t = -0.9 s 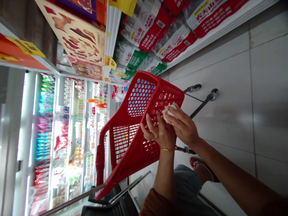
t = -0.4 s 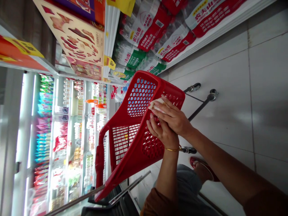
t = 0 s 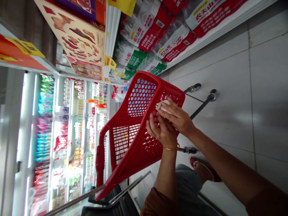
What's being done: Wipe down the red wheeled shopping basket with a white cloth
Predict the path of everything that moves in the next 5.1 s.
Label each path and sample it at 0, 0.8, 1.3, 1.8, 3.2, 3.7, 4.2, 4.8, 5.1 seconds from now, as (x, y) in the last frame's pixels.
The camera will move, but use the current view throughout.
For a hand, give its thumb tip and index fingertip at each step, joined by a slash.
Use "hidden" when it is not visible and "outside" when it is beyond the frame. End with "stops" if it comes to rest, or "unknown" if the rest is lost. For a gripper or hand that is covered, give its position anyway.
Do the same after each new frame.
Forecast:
white cloth: (162, 106) (155, 105) (167, 108) (175, 110) (178, 112) (171, 107) (180, 110) (161, 94) (166, 98)
right hand: (167, 118)/(160, 111) (160, 118)/(151, 112) (169, 117)/(163, 111) (178, 117)/(173, 112) (181, 119)/(177, 112) (171, 116)/(169, 108) (183, 117)/(178, 109) (163, 108)/(155, 98) (166, 110)/(161, 100)

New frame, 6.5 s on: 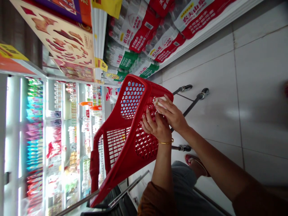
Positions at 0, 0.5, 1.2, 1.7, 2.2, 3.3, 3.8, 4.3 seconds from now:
white cloth: (159, 103) (171, 106) (158, 102) (170, 105) (170, 102) (169, 99) (175, 104) (169, 99)
left hand: (160, 114)/(158, 112) (158, 115)/(160, 113) (160, 114)/(159, 111) (159, 114)/(157, 110) (164, 105)/(155, 97) (166, 109)/(156, 102) (165, 107)/(157, 102) (165, 109)/(160, 102)
right hand: (161, 113)/(156, 105) (173, 112)/(168, 106) (159, 112)/(154, 103) (172, 110)/(166, 103) (173, 111)/(167, 103) (172, 106)/(166, 97) (179, 110)/(174, 101) (172, 105)/(165, 97)

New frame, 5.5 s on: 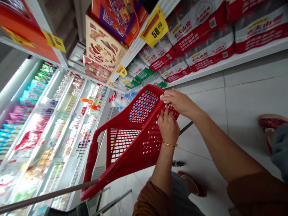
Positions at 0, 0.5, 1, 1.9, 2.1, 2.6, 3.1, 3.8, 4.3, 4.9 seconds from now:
red wheeled shopping basket: (136, 136) (132, 140) (127, 142) (128, 141) (129, 141) (127, 143) (129, 143) (128, 144) (130, 141) (132, 140)
white cloth: (165, 99) (167, 103) (154, 115) (160, 111) (161, 110) (147, 131) (158, 122) (167, 108) (151, 130) (153, 129)
left hand: (172, 118)/(173, 111) (158, 122)/(154, 113) (156, 126)/(153, 115) (141, 138)/(140, 131) (143, 137)/(143, 130) (143, 137)/(143, 131) (143, 137)/(143, 131) (143, 136)/(142, 132) (145, 135)/(144, 130) (136, 145)/(134, 140)
right hand: (166, 100)/(160, 102) (166, 104)/(161, 106) (156, 117)/(150, 116) (163, 110)/(155, 113) (164, 110)/(156, 112) (149, 132)/(141, 130) (157, 121)/(150, 121) (169, 106)/(159, 108) (150, 130)/(146, 128) (152, 128)/(146, 127)

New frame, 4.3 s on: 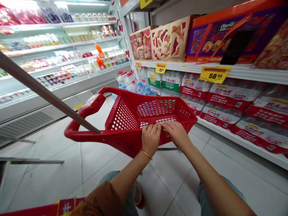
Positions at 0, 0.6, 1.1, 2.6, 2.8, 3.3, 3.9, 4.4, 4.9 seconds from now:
white cloth: (165, 130) (167, 130) (153, 132) (155, 130) (160, 129) (164, 128) (138, 134) (152, 130) (142, 132)
left hand: (159, 129)/(160, 125) (150, 130)/(149, 125) (149, 130)/(149, 127) (149, 130)/(149, 126) (149, 131)/(149, 125) (140, 131)/(137, 124) (136, 134)/(134, 123) (133, 134)/(137, 125) (127, 135)/(131, 126)
right hand: (165, 129)/(162, 125) (167, 129)/(162, 124) (155, 131)/(149, 125) (157, 131)/(151, 126) (162, 130)/(156, 125) (166, 130)/(159, 125) (133, 133)/(131, 130) (153, 131)/(147, 126) (142, 131)/(138, 127)

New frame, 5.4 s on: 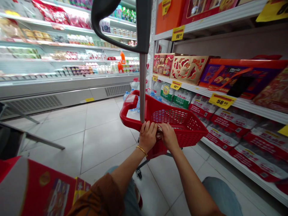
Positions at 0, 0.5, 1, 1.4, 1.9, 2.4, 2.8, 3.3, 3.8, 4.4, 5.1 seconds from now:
red wheeled shopping basket: (164, 125) (164, 124) (163, 125) (160, 125) (159, 126) (158, 126) stops
white cloth: (159, 131) (173, 132) (172, 133) (167, 138) (168, 139) (169, 139) (167, 139) (170, 140) (173, 143) (172, 141) (186, 148)
left hand: (155, 130)/(158, 124) (159, 130)/(157, 124) (162, 133)/(165, 127) (164, 134)/(166, 130) (163, 135)/(164, 133) (163, 135)/(165, 135) (162, 135)/(164, 134) (160, 135)/(162, 135) (159, 135)/(159, 135) (168, 140)/(171, 138) (169, 140)/(170, 138)
right hand: (161, 130)/(157, 125) (173, 132)/(169, 128) (173, 133)/(169, 130) (168, 135)/(165, 131) (171, 139)/(167, 134) (170, 138)/(166, 134) (170, 139)/(165, 134) (172, 141)/(168, 136) (175, 144)/(171, 138) (175, 144)/(171, 138) (190, 149)/(184, 143)

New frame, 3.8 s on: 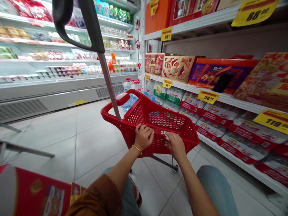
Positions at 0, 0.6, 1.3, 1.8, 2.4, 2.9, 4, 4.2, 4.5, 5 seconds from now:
white cloth: (167, 139) (166, 137) (179, 141) (174, 138) (165, 135) (179, 140) (175, 142) (174, 140) (175, 143) (184, 148)
left hand: (153, 132)/(154, 132) (163, 136)/(165, 134) (163, 135)/(164, 134) (162, 135)/(164, 133) (161, 134)/(163, 134) (161, 134)/(162, 133) (171, 140)/(173, 137) (172, 139)/(174, 137) (172, 139)/(173, 138) (174, 140)/(174, 138)
right hand: (168, 139)/(165, 134) (169, 139)/(164, 134) (182, 142)/(177, 137) (176, 138)/(172, 135) (168, 137)/(164, 133) (182, 143)/(177, 136) (178, 143)/(175, 139) (177, 142)/(174, 138) (178, 144)/(174, 139) (187, 150)/(183, 144)

